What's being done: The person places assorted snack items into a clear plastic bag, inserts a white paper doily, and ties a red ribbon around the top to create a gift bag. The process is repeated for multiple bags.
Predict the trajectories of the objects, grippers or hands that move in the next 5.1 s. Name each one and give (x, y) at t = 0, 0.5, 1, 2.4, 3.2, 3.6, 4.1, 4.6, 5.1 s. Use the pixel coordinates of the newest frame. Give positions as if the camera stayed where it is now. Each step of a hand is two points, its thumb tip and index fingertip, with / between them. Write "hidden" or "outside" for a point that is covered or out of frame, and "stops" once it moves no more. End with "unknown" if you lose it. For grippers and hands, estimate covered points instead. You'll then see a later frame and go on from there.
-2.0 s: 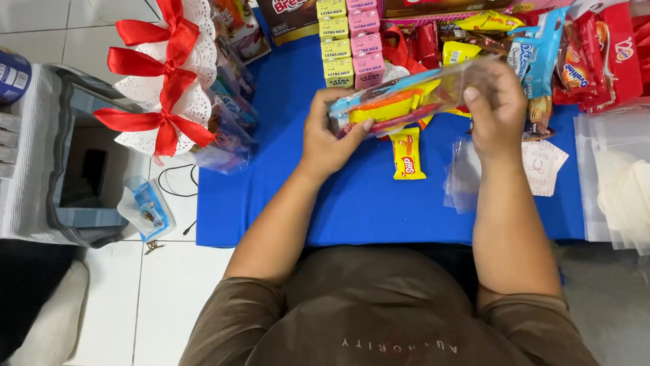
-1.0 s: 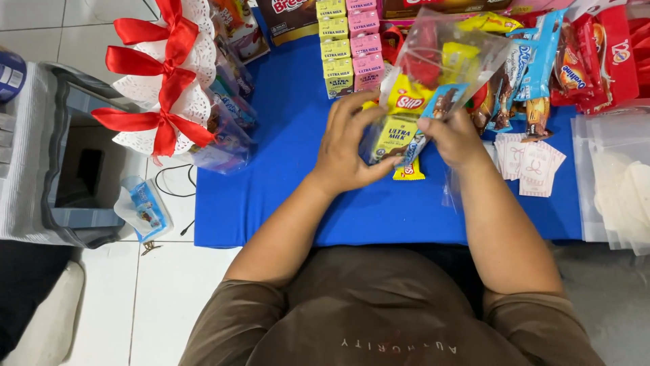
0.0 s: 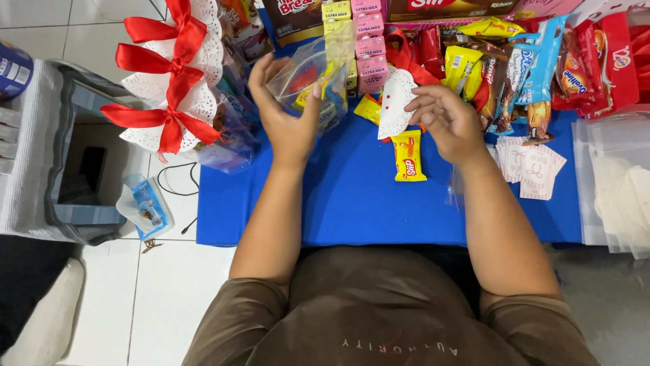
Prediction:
white card with pink bow print: (544, 167) (550, 166) (554, 166) (548, 152) (437, 92) (428, 104) (423, 107) (416, 106) (408, 113)
small clear plastic sleeve: (475, 173) (475, 173) (475, 173) (438, 137) (395, 124) (397, 125) (397, 128) (396, 124) (400, 120)
left hand: (315, 84)/(270, 57) (427, 172)/(435, 169) (463, 178)/(452, 170) (421, 127)/(423, 132) (388, 116)/(386, 112) (393, 122)/(391, 118) (395, 123)/(393, 122) (392, 120)/(388, 116) (390, 120)/(382, 122)
right hand: (423, 114)/(415, 93) (530, 78)/(532, 64) (532, 173)/(552, 156) (560, 160)/(563, 159) (441, 95)/(444, 81) (428, 103)/(429, 97) (428, 104)/(428, 102) (419, 104)/(422, 100) (405, 111)/(413, 106)

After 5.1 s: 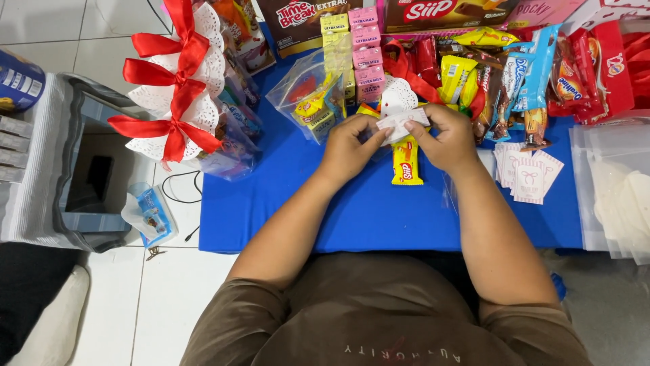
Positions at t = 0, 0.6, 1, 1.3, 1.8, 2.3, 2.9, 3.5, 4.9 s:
clear zip bag filled with snacks: (310, 102) (310, 102) (310, 102) (310, 102) (310, 102) (310, 102) (310, 102) (310, 102) (306, 87)
white card with pink bow print: (405, 124) (423, 105) (399, 106) (392, 115) (388, 124) (390, 129) (393, 129) (386, 125) (416, 107)
small clear plastic sleeve: (399, 130) (411, 113) (401, 107) (394, 115) (390, 124) (392, 129) (394, 129) (387, 125) (417, 107)
left hand: (389, 131)/(381, 133) (389, 127)/(387, 117) (379, 119)/(379, 117) (382, 121)/(381, 122) (389, 130)/(388, 127) (393, 133)/(392, 130) (396, 135)/(394, 136) (385, 128)/(387, 130) (337, 114)/(305, 97)
right hand: (404, 122)/(411, 117) (421, 108)/(421, 110) (429, 104)/(426, 98) (419, 111)/(418, 104) (411, 121)/(410, 107) (405, 134)/(411, 134) (405, 131)/(418, 137) (422, 114)/(411, 117) (432, 102)/(432, 102)

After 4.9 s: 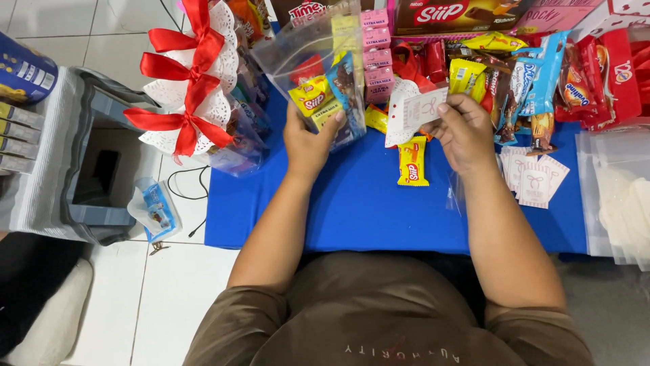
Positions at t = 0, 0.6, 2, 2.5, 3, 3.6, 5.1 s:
clear zip bag filled with snacks: (317, 86) (396, 147) (412, 105) (396, 105) (395, 108) (396, 109) (394, 114)
white card with pink bow print: (425, 109) (470, 89) (465, 93) (440, 98) (447, 102) (451, 101) (431, 120)
small clear plastic sleeve: (426, 109) (472, 89) (466, 93) (441, 98) (448, 102) (452, 101) (432, 120)
left hand: (347, 114)/(315, 96) (389, 174)/(390, 143) (358, 128)/(339, 80) (338, 110)/(326, 85) (343, 114)/(332, 90) stops
right hand: (440, 104)/(441, 104) (495, 91)/(495, 87) (465, 92)/(473, 87) (449, 108)/(451, 93) (468, 102)/(459, 84) (467, 103)/(461, 85) (446, 112)/(442, 119)

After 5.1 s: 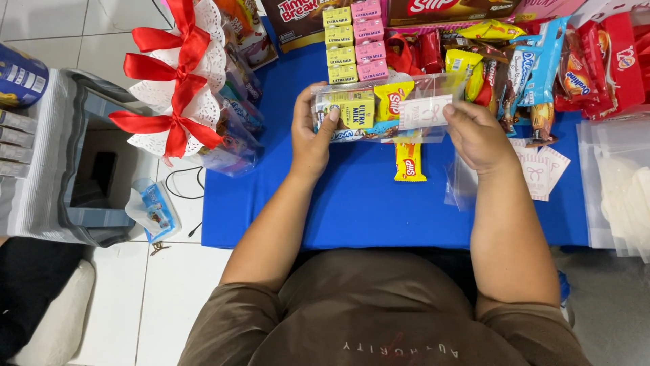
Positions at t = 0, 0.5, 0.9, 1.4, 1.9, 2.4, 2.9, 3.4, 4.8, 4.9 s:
white card with pink bow print: (426, 113) (417, 117) (409, 119) (400, 122) (397, 125) (394, 119) (393, 116) (388, 118) (380, 121) (380, 120)
small clear plastic sleeve: (427, 113) (418, 117) (409, 119) (401, 122) (398, 125) (395, 119) (394, 116) (389, 118) (381, 121) (381, 120)
left hand: (339, 111)/(325, 86) (339, 112)/(325, 86) (342, 112)/(329, 87) (344, 113)/(332, 89) (345, 114)/(332, 88) (344, 112)/(333, 86) (342, 111)/(330, 86) (342, 112)/(331, 85) (350, 118)/(331, 90) (350, 120)/(325, 87)
right hand: (441, 105)/(436, 111) (444, 113)/(436, 100) (442, 118)/(434, 103) (436, 126)/(429, 113) (431, 125)/(422, 115) (431, 119)/(425, 107) (430, 117)/(427, 99) (432, 118)/(426, 90) (433, 134)/(423, 88) (435, 136)/(423, 88)

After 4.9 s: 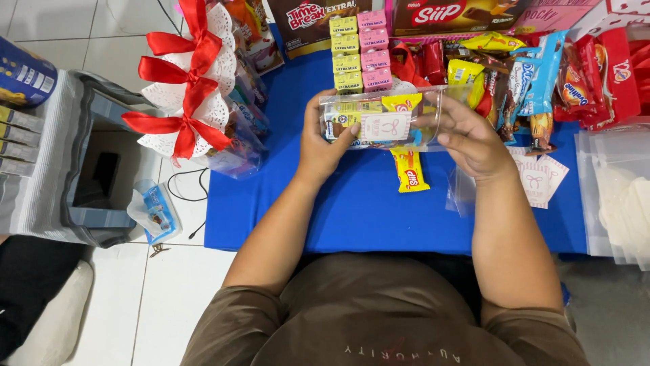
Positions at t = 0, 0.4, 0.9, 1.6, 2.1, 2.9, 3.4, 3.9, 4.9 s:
clear zip bag filled with snacks: (391, 118) (391, 120) (392, 120) (389, 118) (387, 106) (410, 139) (311, 80) (335, 103) (355, 111)
white card with pink bow print: (385, 126) (385, 129) (385, 128) (383, 128) (377, 116) (396, 153) (320, 97) hidden hidden
small clear plastic sleeve: (386, 126) (386, 129) (386, 128) (384, 127) (378, 116) (397, 153) (320, 97) hidden hidden
left hand: (355, 125)/(332, 93) (363, 126)/(335, 91) (365, 125)/(335, 89) (362, 123)/(334, 90) (335, 112)/(327, 97) (388, 171)/(388, 135) (322, 105)/(302, 83) (350, 119)/(324, 101) (353, 128)/(332, 98)
right hand: (439, 142)/(427, 95) (438, 146)/(425, 99) (438, 145)/(425, 99) (434, 140)/(427, 94) (437, 110)/(440, 107) (458, 99)/(477, 98) (415, 121)/(419, 104) (402, 134)/(397, 123) (418, 121)/(413, 110)

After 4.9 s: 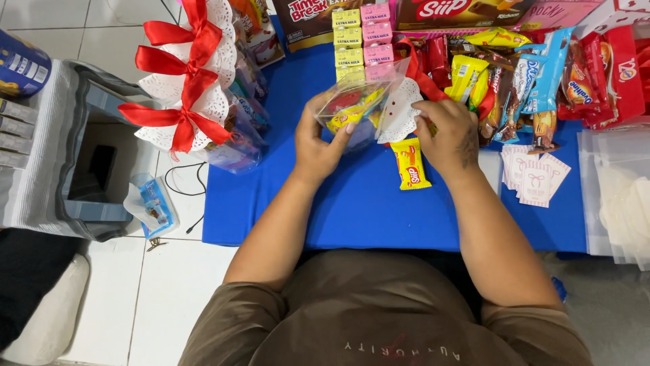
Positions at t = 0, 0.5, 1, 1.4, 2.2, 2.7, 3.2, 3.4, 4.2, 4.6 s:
clear zip bag filled with snacks: (357, 107) (364, 110) (365, 108) (365, 115) stops
left hand: (355, 124)/(334, 93) (345, 112)/(343, 94) (340, 90)/(348, 81) (348, 108)/(354, 111) (336, 110)/(340, 108) (334, 107)/(336, 111) (342, 110)/(341, 104) (345, 109)/(344, 104) (337, 109)/(337, 113) (337, 109)/(333, 118)
right hand: (420, 118)/(415, 106) (408, 114)/(422, 80) (380, 96)/(380, 82) (387, 101)/(381, 102) (403, 92)/(399, 102) (400, 99)/(398, 101) (402, 102)/(404, 102) (403, 103)/(404, 103) (399, 101)/(400, 103) (394, 105)/(397, 100)

